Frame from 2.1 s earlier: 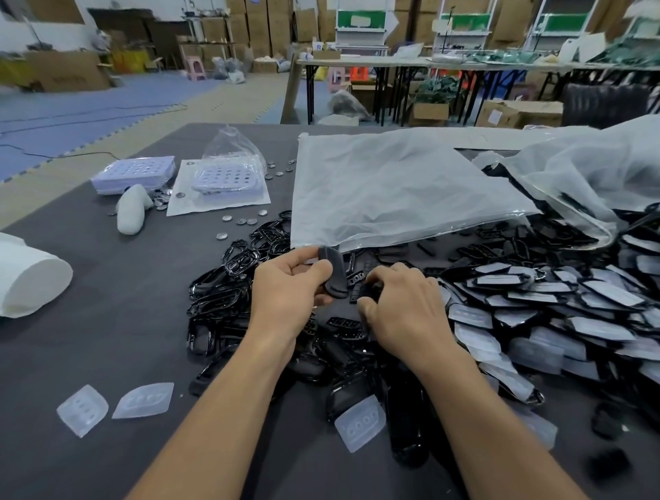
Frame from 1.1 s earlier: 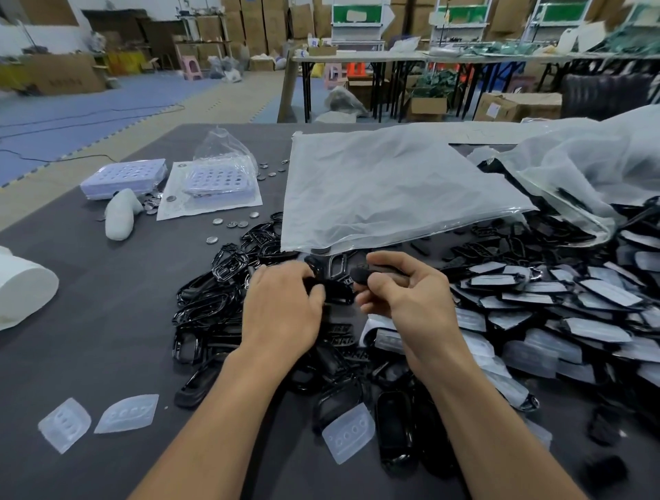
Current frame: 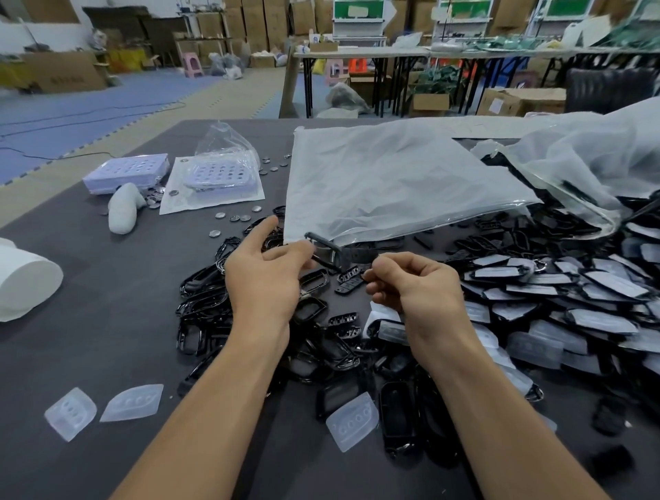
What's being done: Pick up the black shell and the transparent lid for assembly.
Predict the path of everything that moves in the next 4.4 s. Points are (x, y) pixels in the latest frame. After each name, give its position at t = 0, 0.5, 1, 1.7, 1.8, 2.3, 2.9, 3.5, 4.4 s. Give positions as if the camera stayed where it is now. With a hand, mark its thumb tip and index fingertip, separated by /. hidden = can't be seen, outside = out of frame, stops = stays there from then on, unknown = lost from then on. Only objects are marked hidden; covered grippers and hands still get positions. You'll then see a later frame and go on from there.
black key fob shell: (323, 250) (327, 245) (344, 275) (356, 283) (357, 283) (353, 282) (348, 282) stops
black button insert: (360, 256) (366, 253) (362, 263) (368, 281) (368, 282) (349, 281) stops
left hand: (310, 245)/(274, 219) (306, 249)/(303, 232) (333, 257)/(347, 245) (352, 261)/(361, 250) (351, 263)/(362, 250) (344, 262)/(356, 252) (348, 266)/(348, 245) (334, 285)/(344, 249) (347, 289)/(351, 251)
right hand: (370, 265)/(370, 269) (375, 264)/(376, 271) (365, 269)/(366, 275) (362, 272)/(348, 273) (363, 270)/(350, 274) (360, 267)/(354, 274) (347, 284)/(349, 278) (346, 286)/(343, 284) (343, 286)/(350, 282)

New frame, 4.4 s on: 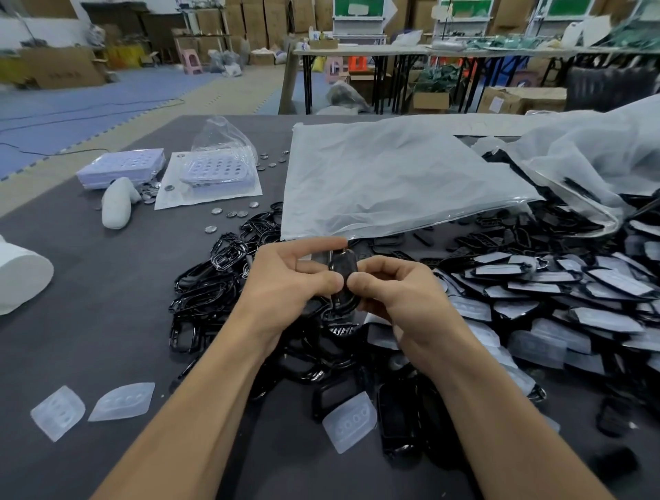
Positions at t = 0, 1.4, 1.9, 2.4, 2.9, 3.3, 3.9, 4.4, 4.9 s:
black key fob shell: (343, 278) (324, 276) (328, 277) (331, 280) (326, 280) (337, 284) (336, 286) (344, 272) (365, 283)
black button insert: (343, 276) (326, 276) (330, 276) (332, 280) (327, 280) (338, 284) (336, 284) hidden hidden
translucent lid: hidden hidden (382, 307) (375, 318) (359, 286) (373, 282) (383, 252) (352, 288) (361, 274)
left hand: (344, 285)/(348, 246) (323, 280)/(333, 259) (329, 275)/(321, 252) (331, 277)/(324, 255) (329, 277)/(322, 255) (339, 283)/(339, 260) (337, 282)/(343, 260) (357, 276)/(354, 259) (354, 275)/(369, 258)
right hand: (340, 282)/(348, 278) (391, 279)/(379, 278) (378, 302)/(358, 295) (366, 312)/(373, 312) (360, 266)/(361, 257) (374, 258)/(370, 270) (396, 249)/(397, 248) (356, 270)/(362, 272) (359, 257)/(368, 265)

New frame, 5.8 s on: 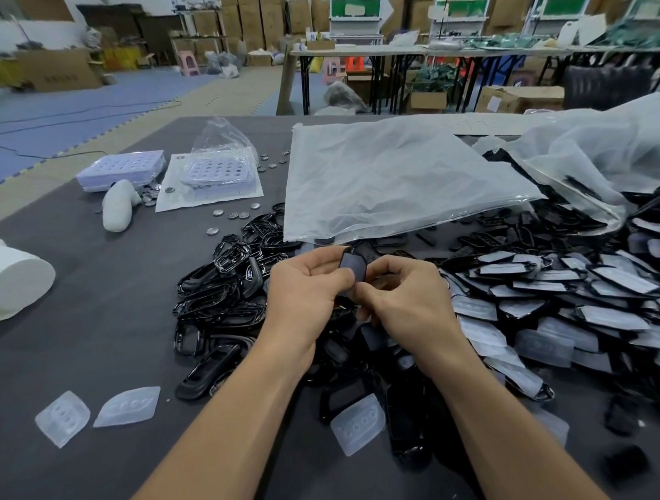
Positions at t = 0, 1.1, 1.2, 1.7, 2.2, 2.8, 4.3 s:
black key fob shell: (353, 270) (357, 274) (355, 273) (365, 272) (357, 272) (359, 278) (549, 282)
translucent lid: (353, 267) (356, 272) (354, 271) (363, 269) (356, 270) (359, 277) (549, 277)
left hand: (350, 279)/(348, 255) (341, 266)/(350, 259) (339, 265)/(346, 259) (351, 273)/(357, 266) (341, 271)/(353, 259) (352, 261)/(359, 260) (348, 301)/(358, 265)
right hand: (347, 288)/(356, 288) (367, 280)/(357, 269) (368, 277)/(355, 266) (359, 273)/(355, 258) (370, 262)/(360, 256) (376, 269)/(355, 266) (423, 271)/(395, 259)

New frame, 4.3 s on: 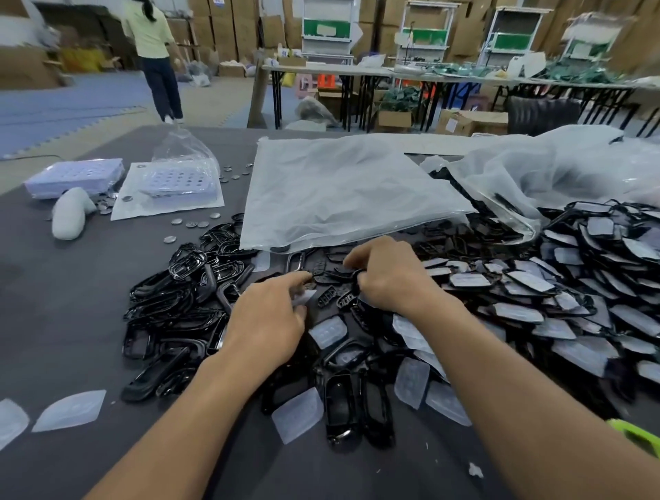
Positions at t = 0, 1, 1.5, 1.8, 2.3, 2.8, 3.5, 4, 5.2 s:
black key fob shell: (296, 263) (302, 259) (288, 270) (284, 265) (308, 300) (307, 294) (304, 300) (310, 277) (300, 287)
black button insert: hidden (325, 269) (310, 272) (307, 270) (318, 282) (320, 286) (303, 305) (308, 276) (299, 285)
left hand: (299, 304)/(309, 270) (288, 271)/(304, 249) (289, 293)/(294, 244) (289, 286)/(278, 239) (298, 299)/(318, 274) (309, 284)/(305, 261) (307, 280)/(308, 263) (296, 299)/(301, 267) (305, 285)/(307, 266)
right hand: (367, 276)/(344, 265) (333, 268)/(331, 264) (320, 274)/(320, 269) (317, 272)/(317, 265) (315, 270)/(310, 272) (322, 273)/(320, 274) (306, 295)/(303, 287) (315, 281)/(312, 270) (309, 276)/(298, 291)

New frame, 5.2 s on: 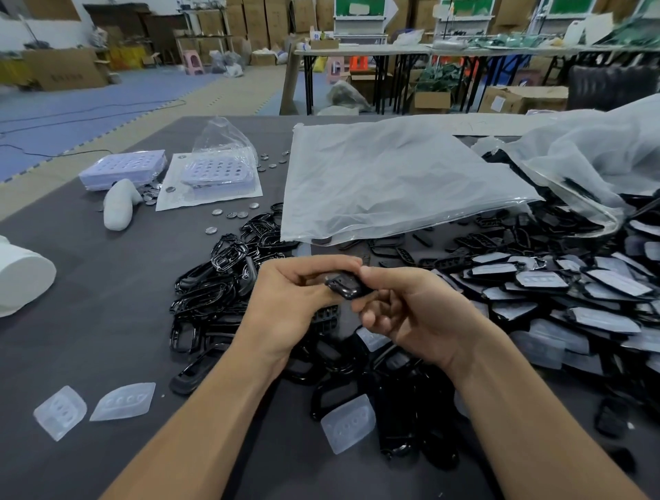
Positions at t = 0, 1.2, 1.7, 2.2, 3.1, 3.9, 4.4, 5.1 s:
black key fob shell: (348, 285) (314, 277) (321, 278) (329, 272) (335, 273) (330, 280) (341, 278) (343, 280)
black button insert: (348, 283) (315, 277) (322, 278) hidden hidden hidden hidden hidden
translucent lid: hidden (350, 288) (340, 258) (338, 272) (337, 265) (329, 277) (341, 275) (341, 277)
left hand: (354, 284)/(357, 263) (315, 272)/(326, 255) (320, 272)/(323, 258) (336, 265)/(342, 260) (339, 276)/(348, 270) (324, 267)/(338, 270) (325, 263)/(333, 262) (336, 277)/(338, 272)
right hand: (359, 274)/(347, 290) (357, 285)/(355, 291) (349, 271)/(347, 271) (344, 270)/(350, 294) (345, 268)/(357, 294) (336, 275)/(339, 288) (330, 282)/(333, 278) (340, 267)/(340, 274)

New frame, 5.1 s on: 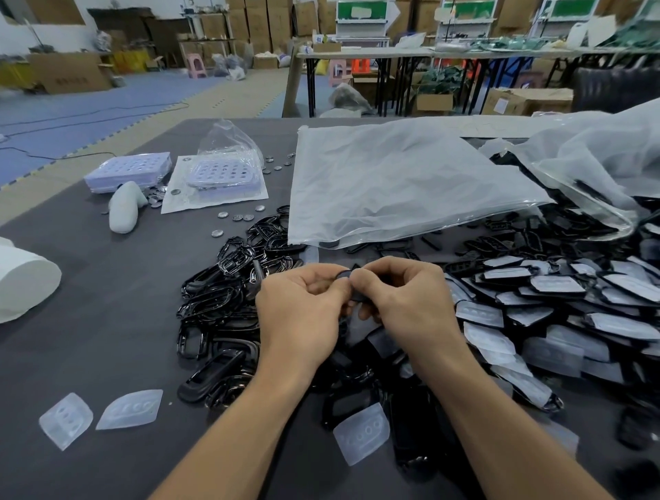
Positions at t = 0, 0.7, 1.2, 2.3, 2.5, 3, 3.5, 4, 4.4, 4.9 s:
black key fob shell: (354, 285) (362, 287) (363, 281) (514, 287) (530, 291) hidden hidden hidden hidden hidden
translucent lid: (352, 281) (361, 286) (360, 280) (512, 283) (530, 287) hidden hidden hidden hidden hidden
black key fob shell: hidden hidden hidden hidden hidden hidden hidden (295, 255) (322, 266) (340, 283)
black button insert: hidden hidden hidden hidden hidden hidden (389, 276) (375, 277) (360, 280) (361, 278)
left hand: (345, 281)/(349, 276) (357, 284)/(358, 277) (345, 290)/(357, 280) (372, 295)/(372, 265) (363, 299)/(347, 260) (323, 296)/(342, 281) (277, 264)/(273, 220) (278, 258)/(294, 234) (313, 261)/(310, 255) (335, 260)/(348, 264)
right hand: (350, 271)/(350, 279) (379, 271)/(359, 277) (378, 288)/(359, 266) (538, 289)/(505, 263) (568, 276)/(507, 239) (412, 260)/(406, 258) (376, 276)/(379, 269) (369, 280)/(366, 270) (366, 283)/(361, 276) (352, 286)/(357, 279)

